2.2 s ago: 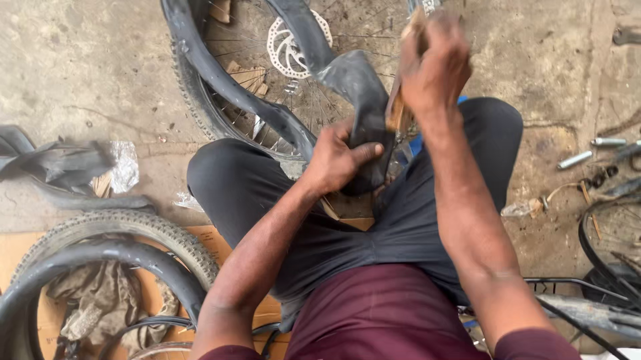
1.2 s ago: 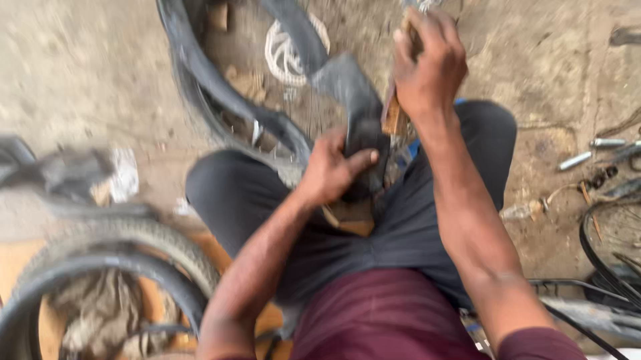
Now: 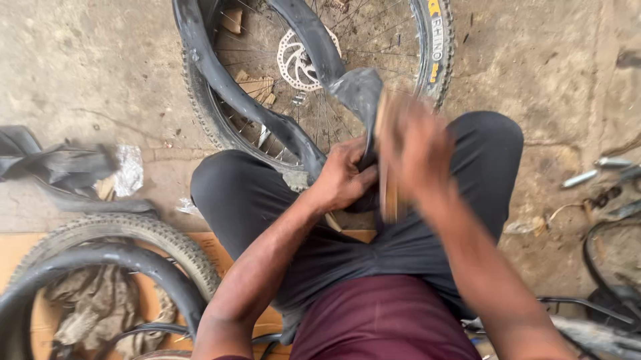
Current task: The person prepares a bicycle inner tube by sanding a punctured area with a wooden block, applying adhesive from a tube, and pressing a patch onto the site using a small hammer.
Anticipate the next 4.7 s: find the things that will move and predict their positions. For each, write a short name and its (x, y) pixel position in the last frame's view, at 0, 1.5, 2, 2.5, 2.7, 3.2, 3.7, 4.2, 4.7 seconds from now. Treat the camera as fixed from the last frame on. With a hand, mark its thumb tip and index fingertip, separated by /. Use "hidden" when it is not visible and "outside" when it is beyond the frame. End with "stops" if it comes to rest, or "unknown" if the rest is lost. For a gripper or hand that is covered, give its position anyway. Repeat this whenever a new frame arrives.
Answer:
wooden sanding block: (387, 158) (409, 99) (394, 139) (421, 96) (400, 129) (419, 107) (385, 166) (420, 94) (384, 177)
right hand: (389, 89)/(399, 81) (401, 67)/(412, 63) (398, 81)/(410, 69) (415, 61)/(427, 52) (397, 101)/(410, 81) (405, 62)/(417, 49) (382, 120)/(392, 108) (407, 79)/(416, 70) (388, 118)/(395, 105)

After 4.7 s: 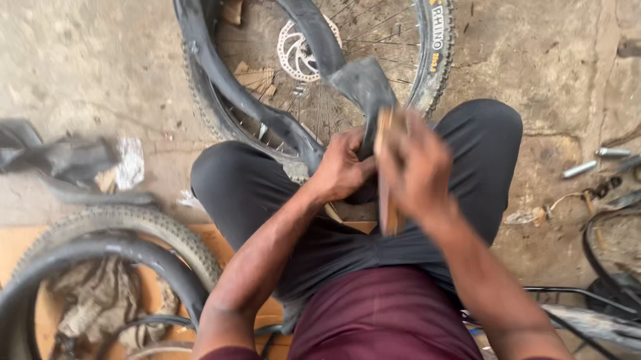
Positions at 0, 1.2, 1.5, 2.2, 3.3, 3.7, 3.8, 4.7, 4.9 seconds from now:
wooden sanding block: (388, 172) (428, 86) (422, 61) (421, 78) (425, 96) (393, 174) (400, 132) (416, 123) (409, 78)
right hand: (393, 112)/(400, 99) (410, 68)/(419, 62) (414, 60)/(428, 62) (405, 66)/(419, 62) (417, 61)/(432, 55) (406, 72)/(425, 60) (403, 67)/(419, 60) (408, 71)/(417, 66) (394, 63)/(413, 54)

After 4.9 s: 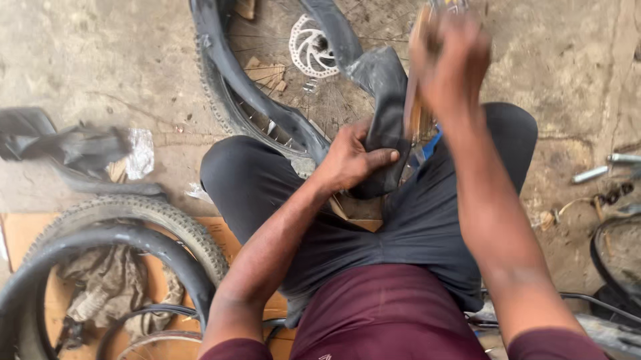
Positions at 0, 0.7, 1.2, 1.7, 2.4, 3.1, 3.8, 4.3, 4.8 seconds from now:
wooden sanding block: (421, 75) (421, 62) (408, 157) (411, 91) (436, 130) (423, 88) (417, 84) (385, 178) (416, 85)
black bicycle inner tube: (379, 72) (372, 72) (377, 81) (377, 80) (371, 90) (369, 88) (370, 82) (368, 85) (361, 87)
left hand: (394, 161)/(394, 140) (394, 166)/(397, 143) (392, 162)/(395, 134) (394, 168)/(395, 150) (396, 163)/(397, 149) (391, 164)/(394, 154) (393, 164)/(397, 154) (392, 153)/(394, 142) (387, 157)/(391, 144)
right hand: (407, 59)/(425, 51) (419, 58)/(435, 52) (409, 91)/(425, 76) (402, 72)/(415, 62) (417, 111)/(433, 82) (412, 78)/(421, 68) (418, 55)/(427, 65) (409, 87)/(415, 86) (412, 67)/(420, 73)

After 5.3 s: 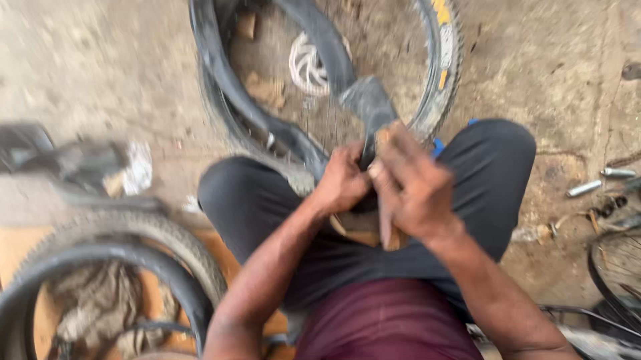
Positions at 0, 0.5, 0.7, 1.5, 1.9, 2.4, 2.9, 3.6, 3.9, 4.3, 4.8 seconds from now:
wooden sanding block: (388, 190) (411, 102) (390, 197) (398, 132) (411, 90) (395, 195) (406, 95) (414, 95) (405, 101) (408, 89) (384, 203)
left hand: (387, 173)/(386, 160) (387, 186)/(389, 172) (386, 185)/(390, 167) (383, 187)/(382, 168) (385, 185)/(385, 166) (386, 178)/(385, 153) (383, 188)/(388, 163) (386, 193)/(388, 170) (383, 194)/(386, 167) (381, 189)/(381, 166) (382, 181)/(383, 159)
right hand: (400, 128)/(409, 125) (413, 100)/(426, 95) (401, 123)/(412, 107) (396, 113)/(404, 102) (407, 92)/(418, 87) (406, 97)/(415, 90) (410, 94)/(420, 83) (402, 90)/(413, 89) (405, 86)/(414, 87) (410, 81)/(427, 65) (396, 118)/(401, 106)

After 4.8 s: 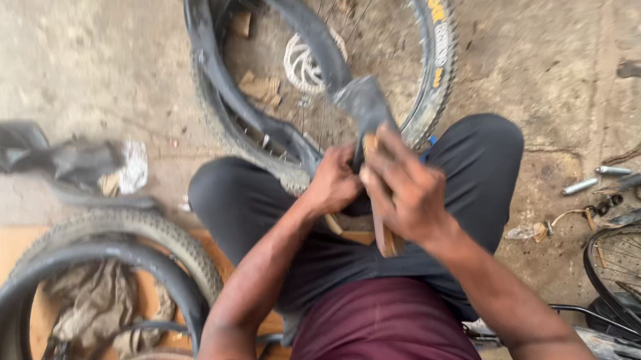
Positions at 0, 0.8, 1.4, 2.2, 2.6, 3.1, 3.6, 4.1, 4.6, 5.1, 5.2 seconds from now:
wooden sanding block: (381, 196) (410, 86) (389, 152) (416, 95) (421, 148) (401, 135) (420, 113) (393, 172) (421, 89) (390, 193) (399, 122)
left hand: (378, 174)/(379, 151) (381, 179)/(380, 164) (379, 175)/(379, 164) (382, 178)/(384, 163) (383, 175)/(383, 156) (381, 182)/(384, 165) (383, 175)/(380, 160) (387, 174)/(387, 160) (384, 182)/(385, 160) (379, 183)/(385, 155) (380, 185)/(383, 162)
right hand: (391, 109)/(397, 96) (408, 80)/(420, 86) (388, 119)/(393, 104) (407, 72)/(419, 67) (410, 86)/(415, 83) (396, 105)/(409, 96) (410, 95)/(415, 88) (399, 108)/(410, 98) (416, 82)/(424, 80) (401, 103)/(413, 87) (398, 105)/(409, 94)

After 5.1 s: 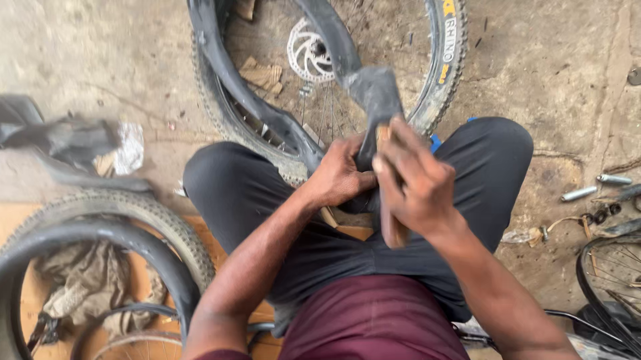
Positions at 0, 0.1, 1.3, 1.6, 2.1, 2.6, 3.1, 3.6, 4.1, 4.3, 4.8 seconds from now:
wooden sanding block: (390, 186) (401, 114) (419, 122) (422, 71) (389, 186) (436, 77) (389, 192) (427, 80) (396, 175) (418, 69) (383, 173)
left hand: (379, 175)/(386, 147) (379, 178)/(383, 155) (387, 173)/(384, 149) (383, 174)/(385, 153) (389, 167)/(388, 149) (392, 174)/(393, 158) (386, 171)/(387, 157) (388, 169)/(390, 158) (385, 164)/(387, 147) (382, 169)/(381, 155) (379, 169)/(382, 147)
right hand: (404, 94)/(416, 78) (401, 96)/(412, 85) (408, 85)/(418, 78) (420, 51)/(428, 54) (411, 99)/(423, 79) (432, 69)/(440, 73) (419, 94)/(429, 81) (426, 77)/(432, 79) (411, 89)/(425, 76) (414, 64)/(425, 65) (398, 109)/(405, 87)

